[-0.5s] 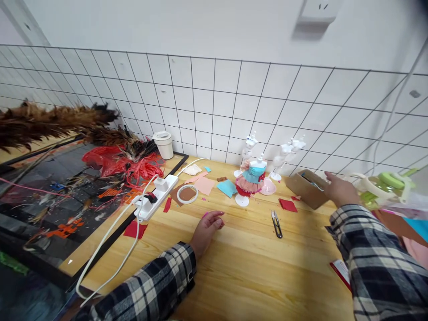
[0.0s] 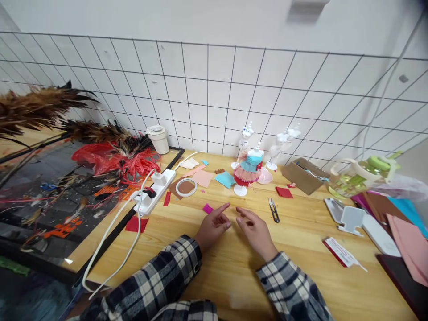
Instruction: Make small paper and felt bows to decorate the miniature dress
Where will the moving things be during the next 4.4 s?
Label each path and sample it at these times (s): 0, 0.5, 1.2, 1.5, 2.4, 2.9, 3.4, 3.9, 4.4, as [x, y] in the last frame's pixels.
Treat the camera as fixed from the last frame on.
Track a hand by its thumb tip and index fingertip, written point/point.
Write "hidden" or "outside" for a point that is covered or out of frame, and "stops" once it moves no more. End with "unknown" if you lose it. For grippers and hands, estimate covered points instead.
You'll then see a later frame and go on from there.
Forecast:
left hand: [231, 223]/[229, 203] [234, 230]/[234, 208] [229, 216]/[230, 216] [223, 211]/[223, 211] [224, 215]/[226, 210] [230, 224]/[233, 214] [226, 218]/[228, 204] [245, 219]/[254, 217] [248, 221]/[253, 215]
right hand: [239, 217]/[237, 208] [235, 216]/[234, 212] [231, 223]/[229, 225] [234, 228]/[233, 229] [232, 220]/[234, 203] [235, 219]/[237, 202] [253, 207]/[250, 206] [254, 210]/[253, 209] [260, 209]/[258, 209]

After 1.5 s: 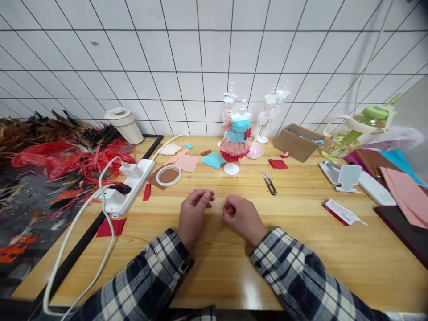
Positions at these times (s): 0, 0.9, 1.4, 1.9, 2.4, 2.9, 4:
left hand: [211, 195]/[212, 195] [212, 199]/[214, 194] [220, 208]/[223, 196] [216, 203]/[216, 186] [238, 200]/[248, 196] [241, 201]/[246, 194] [192, 200]/[198, 188]
right hand: [227, 212]/[226, 214] [222, 204]/[221, 184] [226, 201]/[226, 182] [245, 185]/[242, 185] [247, 188]/[246, 188] [254, 187]/[251, 187] [253, 191]/[247, 188]

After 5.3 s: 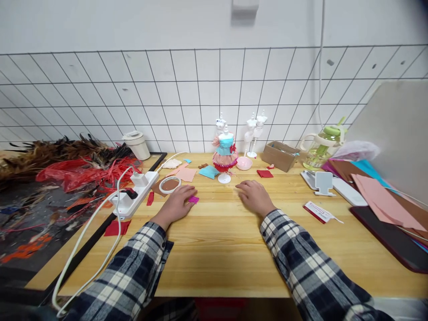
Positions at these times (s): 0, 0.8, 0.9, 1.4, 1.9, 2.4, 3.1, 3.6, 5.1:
small magenta paper piece: [194, 200] [217, 209] [217, 209] [216, 207] [217, 207] [216, 207] [217, 208] [215, 209] [213, 201]
left hand: [194, 201]/[198, 193] [218, 212]/[217, 202] [217, 211]/[215, 204] [215, 210]/[215, 207] [215, 209]/[216, 211] [216, 209]/[216, 210] [216, 208]/[216, 210] [216, 209]/[217, 207] [212, 203]/[212, 204]
right hand: [241, 193]/[236, 188] [221, 203]/[220, 200] [222, 203]/[221, 202] [220, 208]/[218, 204] [218, 209]/[218, 209] [219, 208]/[218, 209] [219, 208]/[219, 208] [218, 207]/[220, 208] [243, 193]/[243, 195]

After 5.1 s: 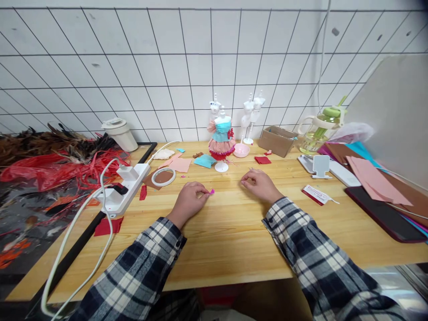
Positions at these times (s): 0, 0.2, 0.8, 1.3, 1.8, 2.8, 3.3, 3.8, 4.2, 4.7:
small magenta paper piece: [211, 192] [211, 191] [211, 188] [218, 190] [217, 192] [221, 209] [215, 200] [213, 190] [220, 215] hidden
left hand: [210, 194]/[210, 194] [212, 193]/[210, 194] [212, 192]/[210, 193] [218, 193]/[216, 195] [218, 195]/[216, 197] [216, 210]/[221, 211] [210, 202]/[212, 205] [213, 194]/[214, 194] [215, 217]/[218, 219] [215, 204]/[214, 207]
right hand: [242, 182]/[242, 183] [237, 193]/[235, 191] [225, 193]/[225, 193] [216, 191]/[217, 194] [215, 193]/[218, 196] [220, 203]/[220, 203] [217, 201]/[219, 201] [217, 193]/[216, 194] [220, 208]/[219, 209] [218, 202]/[219, 204]

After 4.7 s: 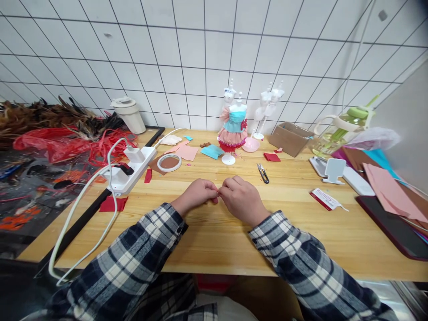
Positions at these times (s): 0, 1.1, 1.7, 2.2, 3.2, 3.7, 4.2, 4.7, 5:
left hand: [218, 196]/[217, 198] [221, 190]/[222, 192] [221, 183]/[221, 192] [222, 184]/[219, 187] [221, 181]/[218, 181] [220, 182]/[218, 181] [219, 184]/[221, 174] [224, 188]/[219, 185] [224, 189]/[219, 184]
right hand: [222, 194]/[223, 196] [222, 187]/[217, 180] [222, 188]/[224, 188] [222, 189]/[225, 173] [220, 187]/[223, 189] [219, 188]/[221, 190] [225, 183]/[224, 187] stops

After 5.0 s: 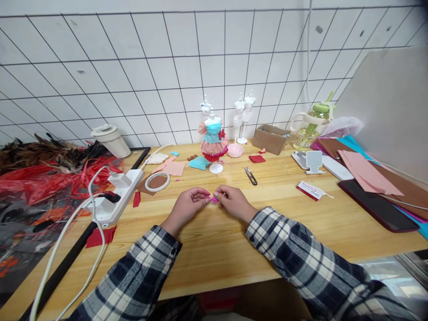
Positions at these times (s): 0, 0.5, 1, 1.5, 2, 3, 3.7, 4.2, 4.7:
small magenta paper piece: [215, 199] [206, 198] [209, 204] [209, 200] [208, 199] [204, 192] stops
black-handled thread snips: [251, 176] [251, 176] [251, 176] [249, 175] [251, 175] [212, 196] [212, 197] [212, 197] [229, 176]
left hand: [213, 200]/[208, 195] [206, 195]/[208, 190] [211, 202]/[212, 204] [211, 201]/[210, 201] [210, 200]/[209, 200] [205, 193]/[203, 193] [208, 197]/[206, 196] [208, 197]/[206, 196] [206, 194]/[207, 194]
right hand: [213, 195]/[215, 199] [211, 198]/[212, 196] [212, 200]/[210, 201] [249, 172]/[253, 171] [254, 175]/[256, 175] [211, 199]/[213, 203] [209, 199]/[212, 205] [208, 198]/[214, 205] [229, 177]/[229, 182]

